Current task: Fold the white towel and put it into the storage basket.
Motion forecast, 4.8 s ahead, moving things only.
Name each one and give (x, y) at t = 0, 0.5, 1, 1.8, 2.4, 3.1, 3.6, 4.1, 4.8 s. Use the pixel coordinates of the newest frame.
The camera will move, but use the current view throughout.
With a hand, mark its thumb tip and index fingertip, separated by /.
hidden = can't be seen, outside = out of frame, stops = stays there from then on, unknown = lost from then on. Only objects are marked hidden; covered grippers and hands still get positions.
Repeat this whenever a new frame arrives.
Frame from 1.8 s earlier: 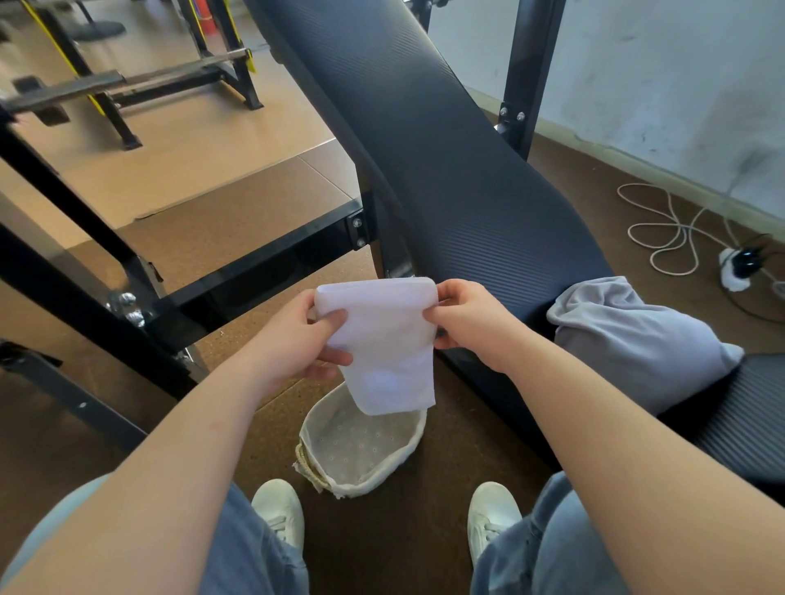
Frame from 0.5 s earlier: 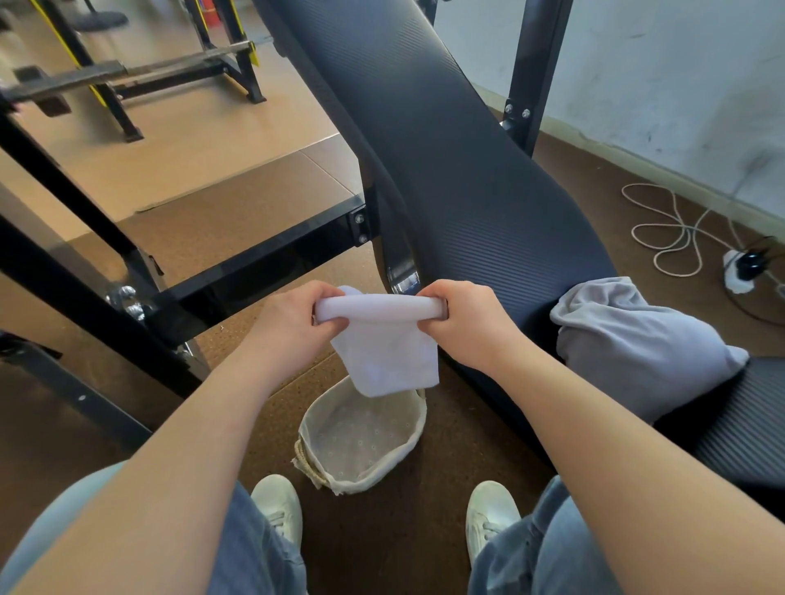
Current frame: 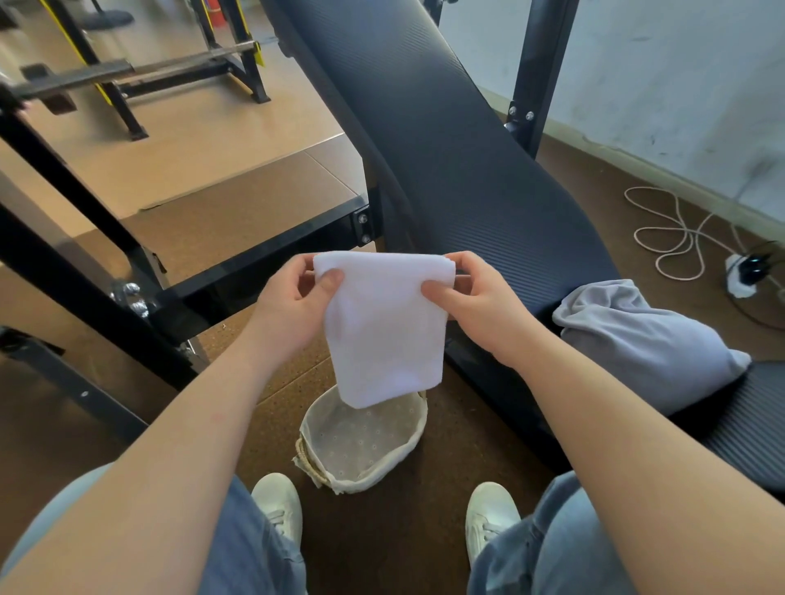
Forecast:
white towel: (384, 324) (379, 325) (381, 325) (385, 319) (389, 315) (387, 307) (365, 318) (353, 379) (351, 424)
left hand: (340, 265)/(337, 257) (322, 264)/(318, 257) (343, 271)/(345, 260) (348, 302)/(347, 262) (341, 274)/(350, 271) (351, 323)/(347, 280) (316, 313)/(325, 304) (315, 357)/(310, 350) (331, 393)/(319, 381)
right hand: (424, 279)/(429, 261) (420, 283)/(415, 269) (418, 284)/(411, 258) (419, 301)/(418, 274) (430, 269)/(420, 265) (425, 315)/(415, 279) (405, 308)/(392, 301) (365, 385)/(372, 362) (334, 420)/(344, 399)

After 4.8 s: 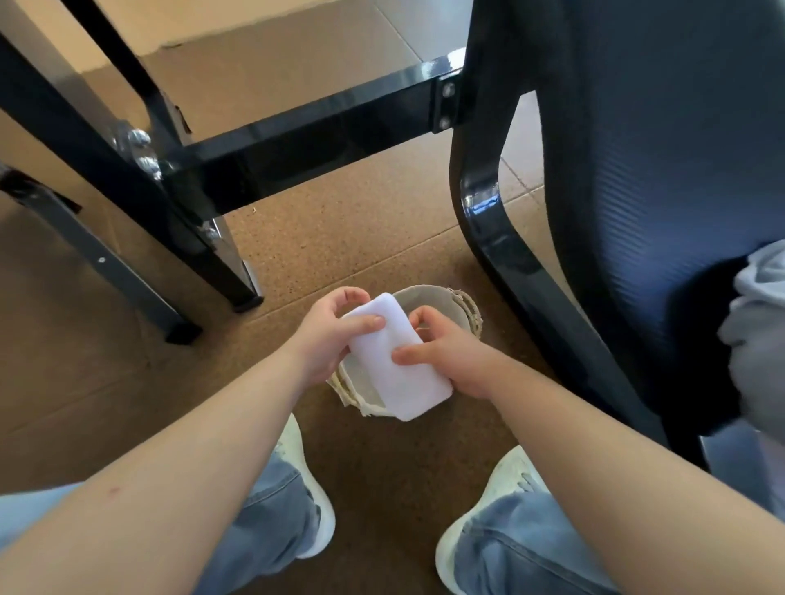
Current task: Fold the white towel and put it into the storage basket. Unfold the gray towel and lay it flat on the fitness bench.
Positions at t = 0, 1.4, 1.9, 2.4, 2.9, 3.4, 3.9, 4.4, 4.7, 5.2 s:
white towel: (397, 357) (367, 368) (362, 371) (365, 374) (372, 372) (372, 372) (372, 372) hidden hidden hidden
gray towel with logo: (761, 337) (761, 337) (761, 337) (761, 337) (761, 337) (761, 337) (761, 337) (761, 337) (777, 331) (741, 352)
left hand: (387, 323)/(370, 302) (359, 378)/(345, 337) (356, 381)/(349, 340) (358, 383)/(344, 337) (364, 382)/(350, 329) (395, 370)/(382, 290) (632, 380)/(663, 277) outside outside outside
right hand: (384, 355)/(397, 329) (374, 392)/(357, 352) (371, 393)/(346, 346) (378, 386)/(344, 342) (396, 377)/(358, 328) (410, 360)/(403, 269) (649, 368)/(719, 213) outside outside outside

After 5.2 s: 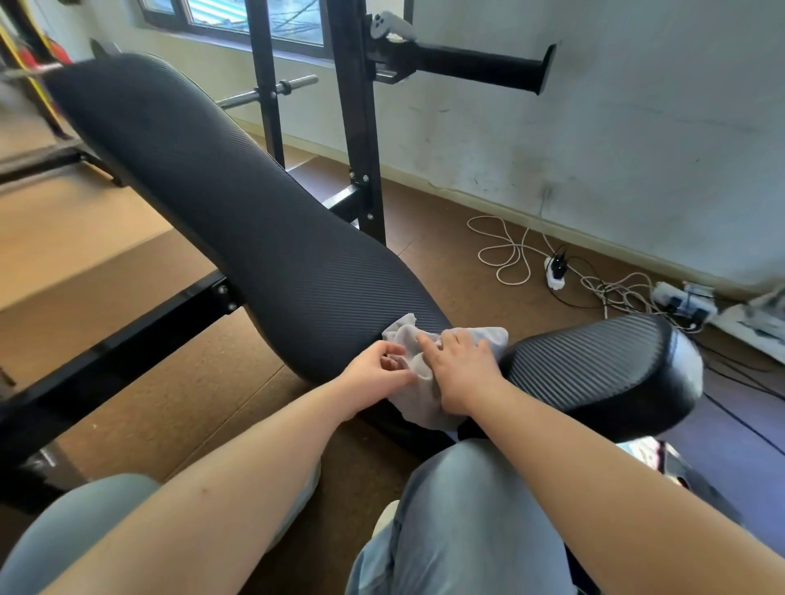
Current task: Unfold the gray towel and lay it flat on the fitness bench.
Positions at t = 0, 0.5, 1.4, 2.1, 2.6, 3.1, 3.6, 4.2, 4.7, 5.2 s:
gray towel with logo: (429, 372) (428, 370) (431, 386) (430, 376) (445, 396) (439, 417) (447, 418) (461, 306) (463, 293) (444, 311)
white towel: hidden hidden hidden hidden (422, 384) (443, 378) (439, 371) (394, 350) (435, 394) (432, 413)
left hand: (415, 373)/(405, 352) (410, 358)/(415, 348) (414, 390)/(433, 392) (391, 366)/(403, 366) (403, 373)/(410, 368) (445, 402)/(430, 352) (422, 388)/(413, 343) (398, 353)/(371, 322) (448, 393)/(419, 359) (436, 400)/(419, 356)
right hand: (443, 393)/(424, 338) (444, 375)/(435, 326) (456, 364)/(440, 337) (469, 382)/(440, 336) (490, 339)/(491, 323) (455, 402)/(458, 355) (486, 391)/(486, 339) (498, 276)/(494, 262) (481, 276)/(496, 251) (461, 285)/(472, 260)

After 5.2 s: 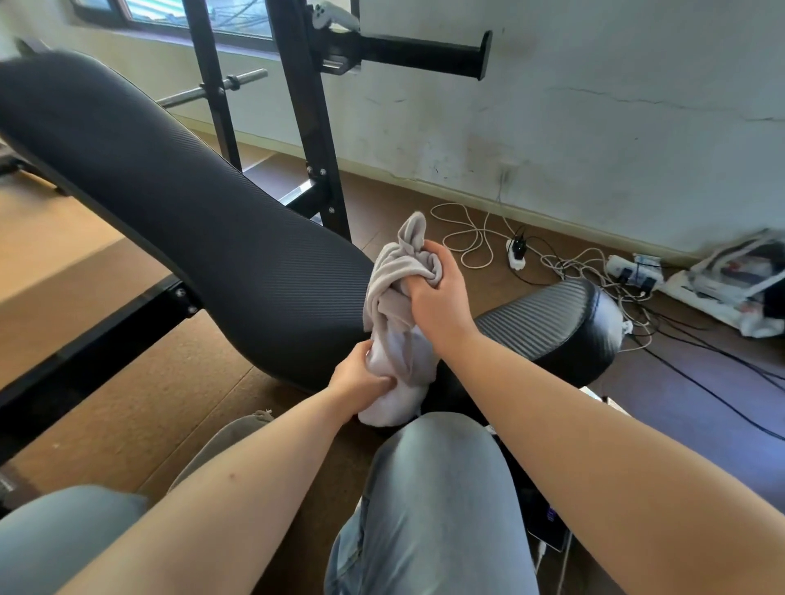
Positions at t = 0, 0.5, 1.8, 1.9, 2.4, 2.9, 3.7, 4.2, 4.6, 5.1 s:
gray towel with logo: (399, 294) (373, 290) (327, 325) (314, 335) (309, 330) (224, 294) (153, 330) (226, 277) (247, 276) (255, 264)
white towel: (392, 393) (403, 367) (389, 368) stops
left hand: (395, 379)/(378, 339) (399, 351)/(380, 331) (356, 353)/(370, 325) (361, 351)/(365, 342) (252, 265)/(259, 250) (100, 273)/(98, 257) outside/(11, 218) (143, 174)/(151, 176) (205, 183)/(211, 183) (228, 194)/(243, 188)
right hand: (403, 265)/(413, 240) (390, 267)/(403, 239) (384, 354)/(382, 351) (368, 349)/(372, 345) (373, 301)/(371, 298) (272, 182)/(259, 185) (290, 268)/(265, 268) (335, 251)/(324, 247) (360, 251)/(356, 248) (297, 253)/(292, 225)

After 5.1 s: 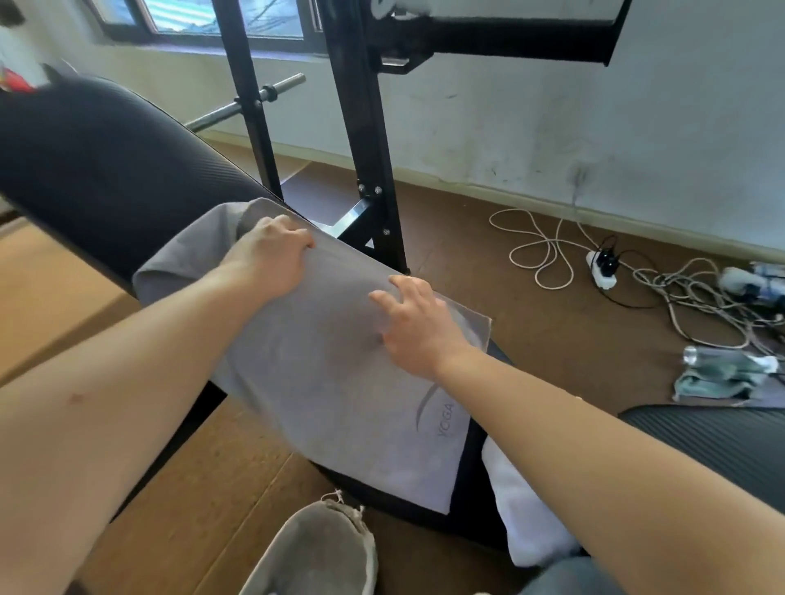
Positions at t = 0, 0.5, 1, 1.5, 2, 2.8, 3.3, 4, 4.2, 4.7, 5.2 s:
gray towel with logo: (331, 343) (328, 362) (290, 366) (277, 343) (253, 303) (245, 295) (247, 296) (263, 306) (274, 308) (275, 303) (283, 294)
left hand: (293, 252)/(309, 240) (200, 298)/(211, 249) (147, 281)/(139, 277) (130, 242)/(120, 249) (16, 202)/(18, 196) (125, 219)/(107, 179) (173, 223)/(126, 170) (198, 253)/(196, 220) (257, 300)/(262, 262) (379, 425)/(382, 388) (368, 506)/(373, 498)
right hand: (386, 327)/(377, 287) (274, 309)/(254, 272) (215, 278)/(216, 265) (214, 159)/(211, 157) (197, 145)/(201, 111) (152, 162)/(167, 134) (173, 163)/(204, 136) (256, 207)/(269, 182) (304, 265)/(310, 229) (436, 336)/(439, 305) (461, 357)/(460, 330)

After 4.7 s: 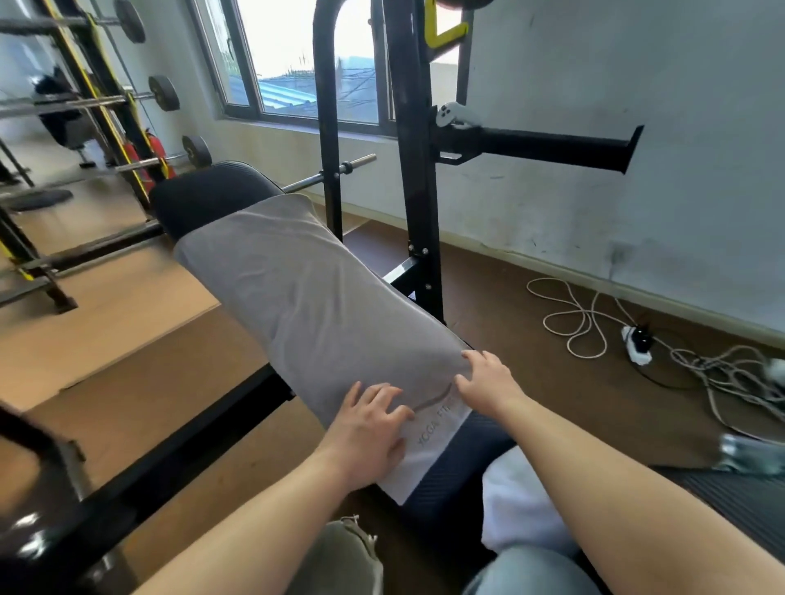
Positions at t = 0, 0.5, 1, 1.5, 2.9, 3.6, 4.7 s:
gray towel with logo: (337, 331) (343, 326) (320, 314) (302, 297) (283, 279) (243, 251) (245, 487)
left hand: (405, 437)/(410, 409) (387, 505)/(392, 500) (343, 392)/(349, 381) (258, 298)/(253, 298) (164, 241)/(163, 243) (74, 194)/(78, 194) outside
right hand: (459, 376)/(465, 351) (479, 398)/(482, 377) (490, 349)/(474, 333) (395, 240)/(392, 234) (300, 196)/(298, 197) (315, 150)/(310, 152) (387, 289)/(379, 278)

